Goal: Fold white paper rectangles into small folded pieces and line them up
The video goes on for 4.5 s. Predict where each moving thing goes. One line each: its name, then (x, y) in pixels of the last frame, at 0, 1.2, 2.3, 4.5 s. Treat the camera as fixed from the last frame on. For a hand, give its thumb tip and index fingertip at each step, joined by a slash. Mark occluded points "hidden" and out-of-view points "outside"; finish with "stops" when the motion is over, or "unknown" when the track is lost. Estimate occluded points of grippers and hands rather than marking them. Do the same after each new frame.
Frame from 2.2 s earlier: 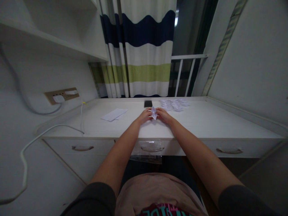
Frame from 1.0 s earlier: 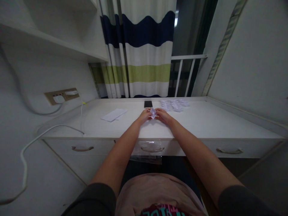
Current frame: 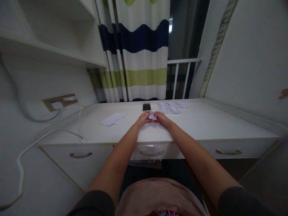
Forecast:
small folded white paper boat: (153, 116) (151, 113) (178, 101) hidden
left hand: (152, 113)/(151, 113) (146, 111)/(147, 113) (173, 101)/(173, 101) (175, 100)/(175, 103)
right hand: (152, 115)/(153, 114) (154, 111)/(156, 111) (182, 99)/(184, 100) (195, 101)/(194, 104)

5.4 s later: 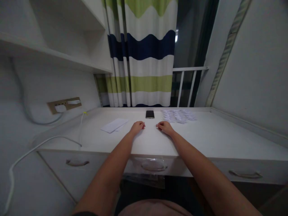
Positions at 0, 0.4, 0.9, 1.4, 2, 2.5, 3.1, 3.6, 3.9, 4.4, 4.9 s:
white paper rectangle: (114, 125) (114, 125) (118, 123) (118, 123) (118, 120) (125, 116) (155, 121) (155, 122) (156, 123) (157, 127) (155, 123)
left hand: (144, 123)/(145, 127) (130, 120)/(131, 120) (120, 125)/(117, 124) (119, 126)/(118, 124) (119, 125)/(116, 118) (121, 118)/(122, 114) (152, 121)/(152, 120) (151, 122)/(151, 121) (152, 122)/(151, 120) (150, 122)/(152, 123) (153, 122)/(149, 116)
right hand: (157, 125)/(157, 128) (157, 124)/(156, 128) (157, 124)/(157, 127) (158, 124)/(157, 126) (158, 125)/(157, 126) (158, 125)/(157, 126) (158, 123)/(159, 122) (160, 123)/(161, 120) (160, 122)/(162, 120) (162, 122)/(160, 122) (159, 124)/(159, 122)

